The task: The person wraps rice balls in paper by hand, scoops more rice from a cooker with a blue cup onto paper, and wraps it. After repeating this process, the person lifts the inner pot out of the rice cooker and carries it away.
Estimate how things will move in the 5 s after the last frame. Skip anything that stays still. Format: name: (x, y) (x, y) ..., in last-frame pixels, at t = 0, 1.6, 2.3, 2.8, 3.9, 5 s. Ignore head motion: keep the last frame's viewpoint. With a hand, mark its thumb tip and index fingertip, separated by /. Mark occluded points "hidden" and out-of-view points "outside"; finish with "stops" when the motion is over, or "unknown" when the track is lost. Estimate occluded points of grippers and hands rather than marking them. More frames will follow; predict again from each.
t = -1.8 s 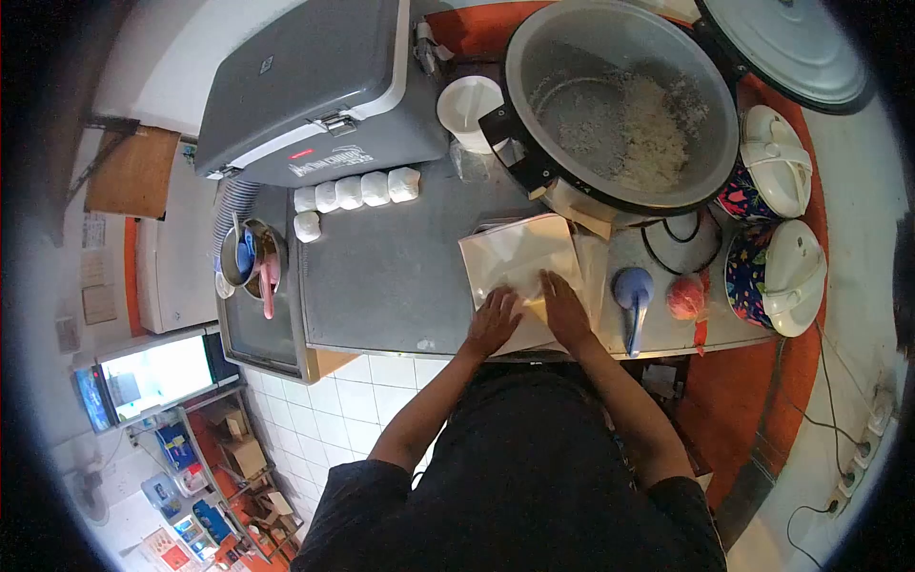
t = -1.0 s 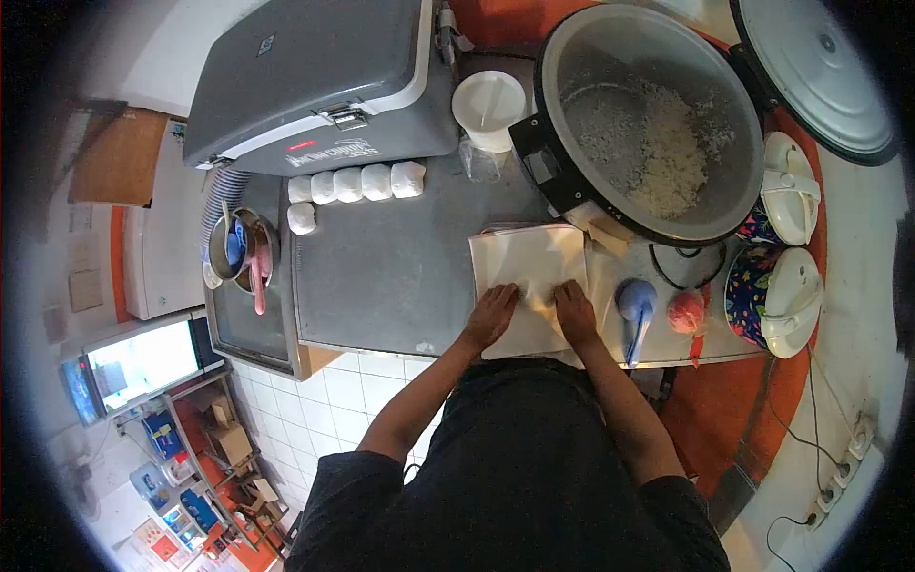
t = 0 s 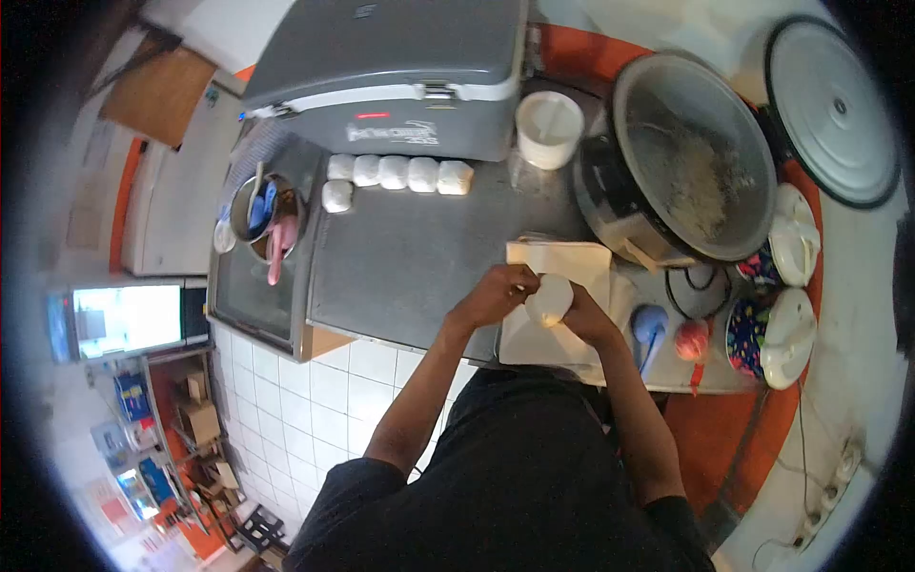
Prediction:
blue plastic scoop cup: (649, 327) (657, 324) (726, 170) (699, 148) (642, 202) (640, 186)
rice ball in white wrapping paper: (549, 299) (361, 195) stops
left hand: (533, 289)/(539, 279) (374, 189)/(345, 173) (645, 211)/(642, 159) (649, 200)/(653, 169) (641, 203)/(643, 182) (646, 228)/(639, 190)
right hand: (541, 309)/(536, 282) (633, 347)/(663, 344) (731, 189)/(739, 177) (721, 162)/(723, 152) (667, 207)/(671, 216) (652, 197)/(662, 216)

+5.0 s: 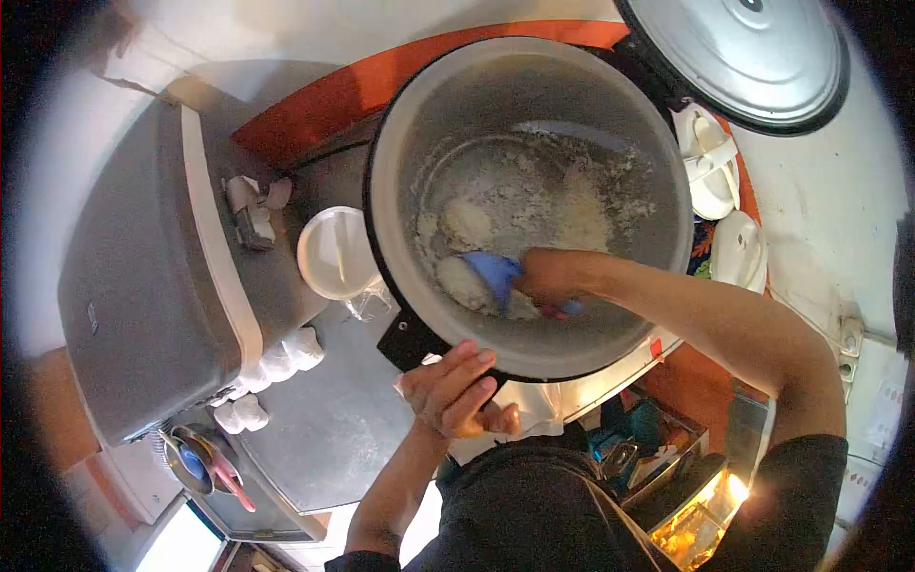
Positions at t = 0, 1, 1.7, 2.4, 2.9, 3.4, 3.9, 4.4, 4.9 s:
blue plastic scoop cup: (490, 276) (462, 241) (504, 233) (487, 388) (476, 390) (579, 356) stops
left hand: (521, 409)/(488, 381) (506, 397)/(484, 371) (489, 425)/(474, 408) (480, 460)/(476, 454) (469, 462)/(470, 453) (468, 458)/(465, 456) (468, 460)/(463, 455) (466, 464)/(465, 457) (465, 469)/(464, 460)
right hand: (513, 292)/(537, 303) (503, 249)/(508, 259) (583, 288)/(575, 291) (515, 426)/(517, 396) (512, 422)/(500, 405) (574, 399)/(580, 380) (504, 440)/(502, 437) (500, 447)/(504, 442) (499, 450)/(502, 445)

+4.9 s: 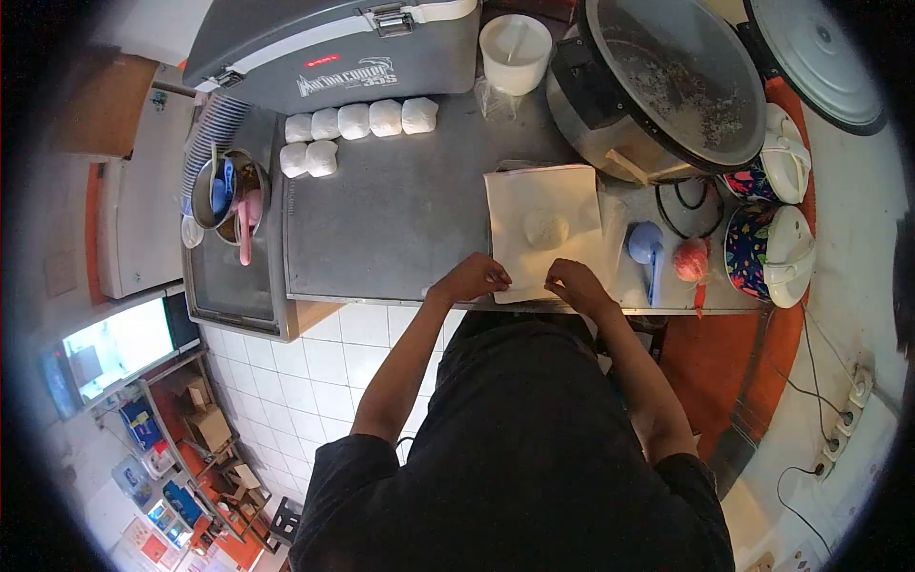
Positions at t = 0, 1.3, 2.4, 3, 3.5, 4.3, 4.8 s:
left hand: (507, 285)/(508, 279) (515, 255)/(516, 251) (499, 249)/(473, 218) (512, 204)/(511, 169) (552, 218)/(553, 212) (521, 258)/(523, 239) (523, 216)/(522, 201)
right hand: (548, 284)/(553, 280) (561, 265)/(566, 261) (553, 259)/(541, 221) (560, 257)/(543, 221) (560, 259)/(543, 226) (583, 253)/(580, 225) (568, 208)/(569, 197)

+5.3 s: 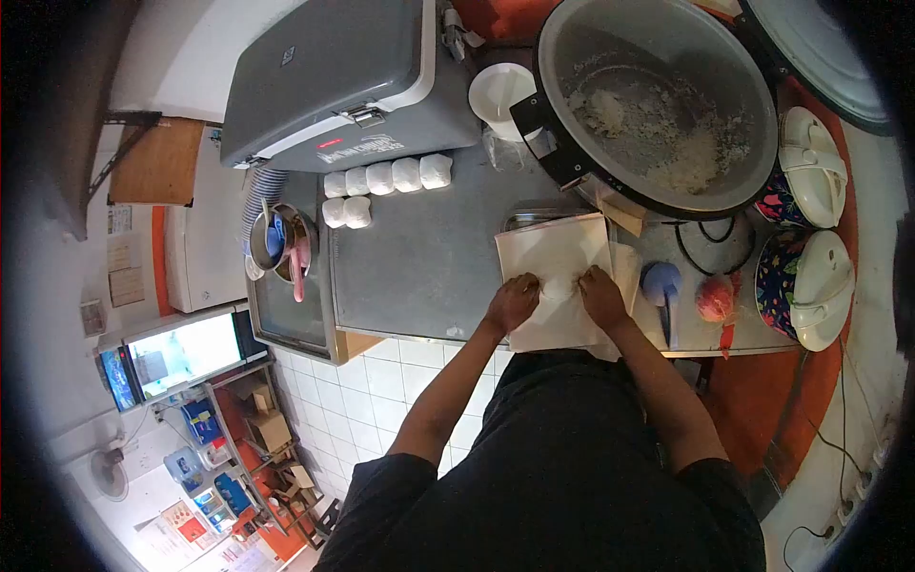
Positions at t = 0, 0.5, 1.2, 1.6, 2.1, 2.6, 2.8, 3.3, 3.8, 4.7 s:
blue plastic scoop cup: (661, 286) (661, 286) (661, 286) (661, 286) (661, 286) (661, 286) (661, 286) (661, 287) (663, 304) (626, 75)
rice ball in white wrapping paper: (559, 287) (561, 300) (548, 288) (428, 326) (383, 237) (381, 209) stops
left hand: (535, 294)/(535, 288) (541, 300)/(535, 296) (542, 280)/(545, 268) (439, 314)/(459, 288) (384, 229)/(385, 216) (354, 226)/(345, 195) (353, 225)/(344, 195) (377, 255)/(363, 225) (453, 261)/(442, 221) (598, 178)/(546, 115)
right hand: (578, 285)/(582, 276) (578, 287)/(574, 273) (552, 305)/(543, 251) (455, 324)/(434, 293) (374, 239)/(386, 217) (376, 206)/(396, 198) (379, 204)/(395, 195) (607, 279)/(622, 272) (673, 334)/(682, 318) (655, 81)/(651, 74)

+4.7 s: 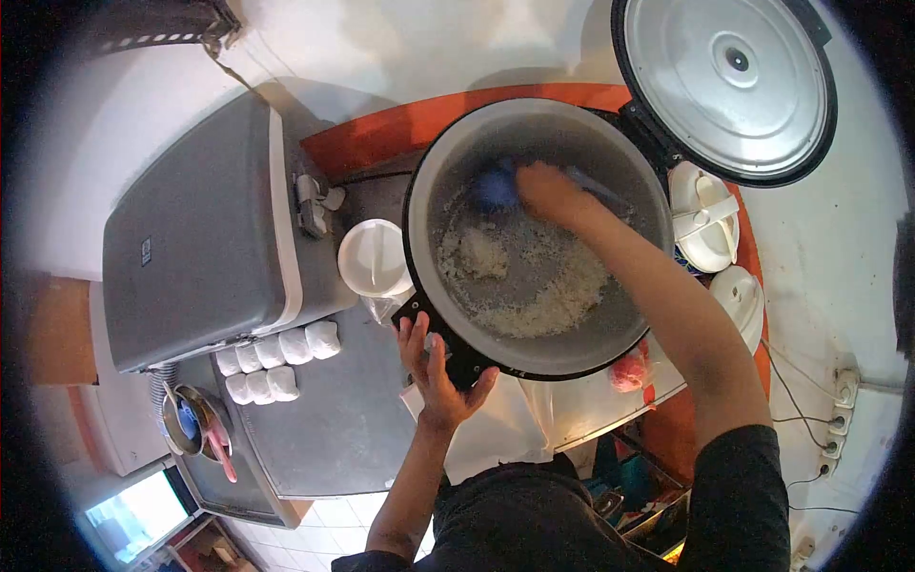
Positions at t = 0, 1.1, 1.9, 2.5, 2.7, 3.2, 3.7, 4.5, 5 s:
blue plastic scoop cup: (496, 189) (549, 232) (514, 310) (480, 297) (500, 315) (477, 271) (497, 318) (518, 278) (623, 311)
left hand: (497, 367)/(434, 330) (505, 373)/(452, 342) (496, 371)/(448, 343) (495, 374)/(455, 342) (494, 373)/(453, 340) (495, 374)/(455, 342) (498, 371)/(451, 344) (496, 375)/(439, 345) (482, 373)/(440, 344)
right hand: (534, 205)/(528, 197) (575, 233)/(570, 210) (535, 296)/(559, 307) (507, 303)/(525, 303) (532, 317)/(546, 311) (505, 272)/(522, 276) (530, 329)/(549, 330) (570, 277)/(572, 287) (650, 342)/(628, 326)

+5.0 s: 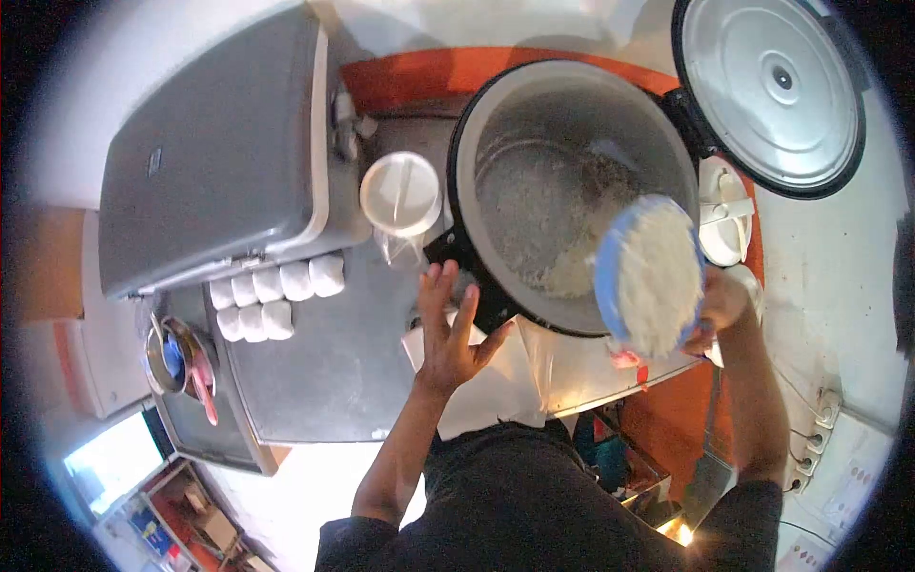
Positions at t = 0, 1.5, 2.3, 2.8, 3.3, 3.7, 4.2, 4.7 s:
blue plastic scoop cup: (650, 277) (565, 356) (574, 358) stops
white wrapping paper with rice: (489, 389) (472, 372) (472, 380) (467, 367) (464, 365) (466, 365) (470, 359) (468, 376)
left hand: (507, 320)/(475, 280) (459, 426)/(456, 416) (451, 427)/(449, 423) (443, 391)/(441, 381) (426, 374)/(426, 362) (435, 396)/(417, 388) (424, 359)/(415, 344) (458, 390)/(462, 381)
right hand: (679, 307)/(658, 290) (568, 384)/(582, 359) (495, 422)/(493, 413) (512, 376)/(510, 367) (489, 392)/(481, 370) (483, 401)/(459, 380) stops

